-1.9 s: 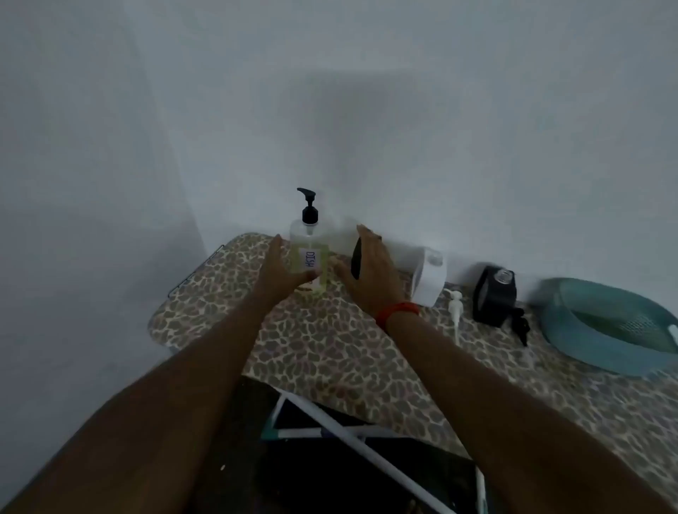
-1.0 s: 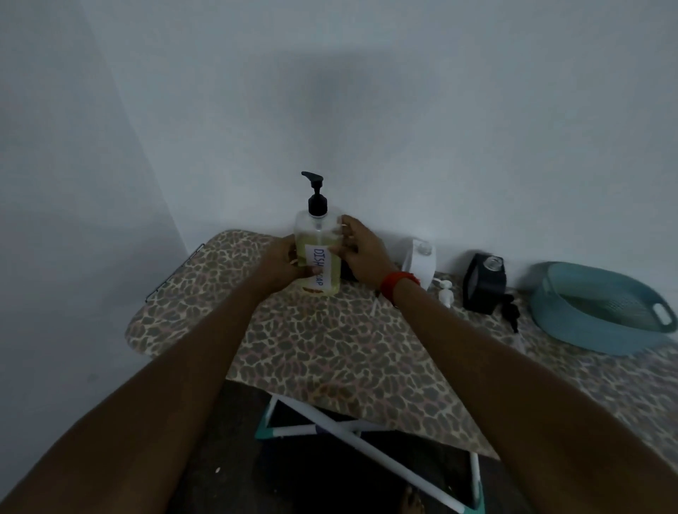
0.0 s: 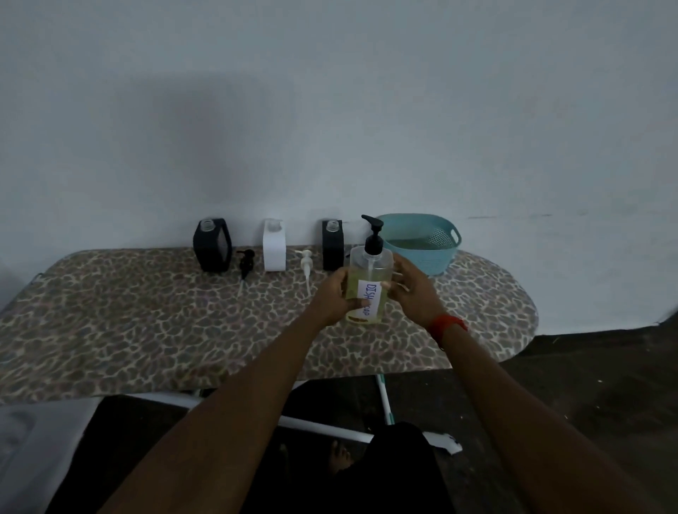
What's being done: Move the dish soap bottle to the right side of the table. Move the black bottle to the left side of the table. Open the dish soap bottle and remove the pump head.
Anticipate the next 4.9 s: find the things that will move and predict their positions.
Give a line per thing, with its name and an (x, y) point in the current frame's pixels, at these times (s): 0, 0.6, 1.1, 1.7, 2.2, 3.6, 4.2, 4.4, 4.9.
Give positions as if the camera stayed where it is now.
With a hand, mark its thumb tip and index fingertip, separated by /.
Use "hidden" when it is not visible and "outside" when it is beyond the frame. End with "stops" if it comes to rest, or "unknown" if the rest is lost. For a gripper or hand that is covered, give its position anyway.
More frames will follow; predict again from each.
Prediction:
black square bottle with clear window: (212, 246) (212, 246) (212, 243) (193, 261) (227, 276) (245, 305) stops
left hand: (365, 305)/(355, 279) (310, 283)/(300, 261) (225, 242)/(183, 236) (177, 265)/(175, 242) (204, 277)/(205, 254) (382, 298)/(361, 252) (377, 290)/(362, 252) stops
right hand: (391, 286)/(384, 256) (376, 253)/(392, 237) (249, 254)/(245, 232) (229, 247)/(221, 215) (252, 265)/(244, 245) (372, 250)/(388, 236) (373, 249)/(365, 242) (385, 242)/(382, 225) (355, 245)/(370, 221)

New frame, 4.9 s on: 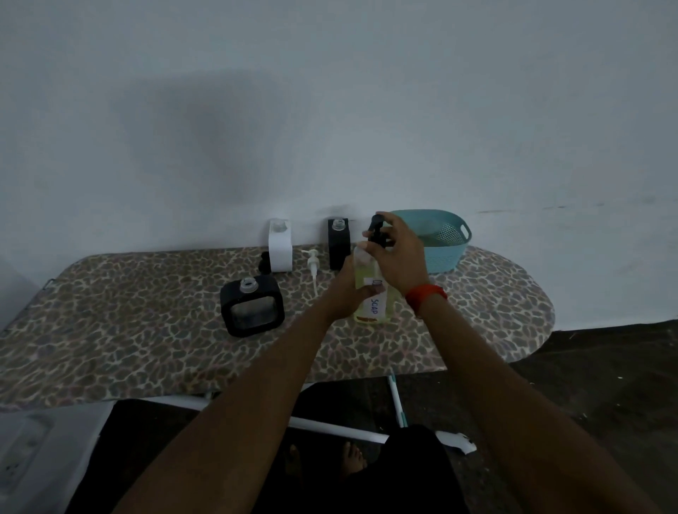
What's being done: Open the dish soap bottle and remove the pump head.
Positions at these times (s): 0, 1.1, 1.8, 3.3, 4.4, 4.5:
clear bottle labelled DISH SOAP: (374, 285) (361, 282) (338, 306) (329, 320) (335, 327) (335, 327)
black pump head with long tube: (378, 232) (374, 206) (335, 214) (349, 127) (364, 99) (372, 96)
left hand: (386, 285)/(372, 254) (367, 269)/(359, 253) (306, 252)/(329, 254) (296, 269)/(333, 281) (305, 271)/(342, 285) (304, 273)/(341, 284)
right hand: (361, 244)/(376, 219) (362, 219)/(364, 205) (326, 225)/(339, 207) (345, 135)/(352, 118) (358, 96)/(363, 83) (365, 93)/(371, 81)

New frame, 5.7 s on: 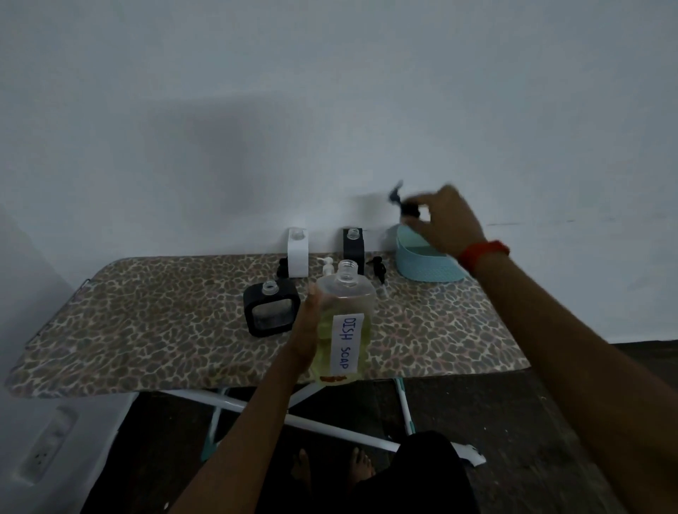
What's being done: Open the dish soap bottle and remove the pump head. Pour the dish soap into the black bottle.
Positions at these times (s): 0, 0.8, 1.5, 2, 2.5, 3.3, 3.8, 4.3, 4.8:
clear bottle labelled DISH SOAP: (343, 329) (348, 315) (357, 302) (344, 303) (347, 299) (367, 278) (379, 285) (382, 290) (390, 289)
black pump head with long tube: (409, 209) (415, 264) (419, 301) stops
left hand: (313, 290)/(343, 297) (330, 271)/(362, 276) (310, 249)/(319, 258) (280, 319)/(258, 289) (287, 319)/(266, 298) (265, 288)/(269, 274) (270, 292)/(276, 264) (273, 301)/(281, 271) (271, 297)/(282, 270)
right hand: (403, 217)/(403, 205) (365, 285)/(354, 265) (346, 270)/(348, 249) (338, 276)/(336, 255) (335, 265)/(340, 260) (345, 259)/(345, 236) (341, 271)/(334, 252) (341, 284)/(331, 266) (343, 288)/(351, 272)

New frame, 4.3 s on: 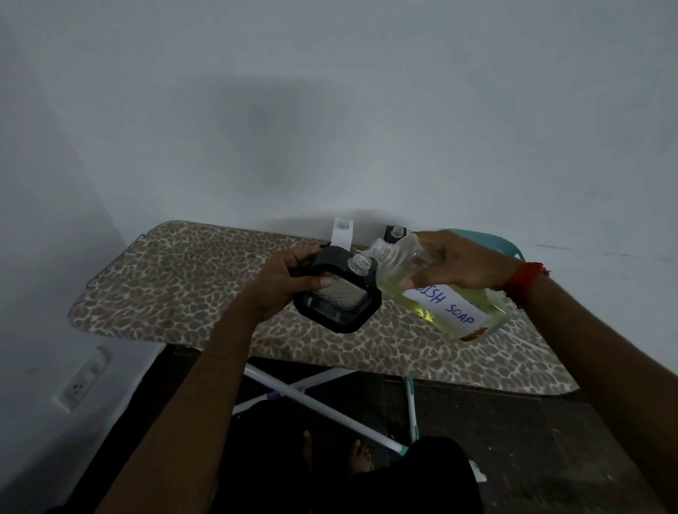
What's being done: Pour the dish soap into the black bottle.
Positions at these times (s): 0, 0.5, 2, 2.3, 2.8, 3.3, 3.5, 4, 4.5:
clear bottle labelled DISH SOAP: (440, 289) (447, 290) (451, 279) (451, 279) (456, 279) (460, 277) stops
black square bottle with clear window: (338, 290) (337, 292) (343, 295) (345, 294) stops
left hand: (329, 282)/(336, 256) (332, 277)/(341, 254) (334, 281)/(344, 258) (338, 280)/(344, 260) (342, 282)/(349, 262) stops
right hand: (400, 277)/(390, 259) (404, 281)/(406, 267) (404, 282)/(402, 269) (406, 280)/(406, 268) (409, 280)/(409, 269) (411, 280)/(406, 267) stops

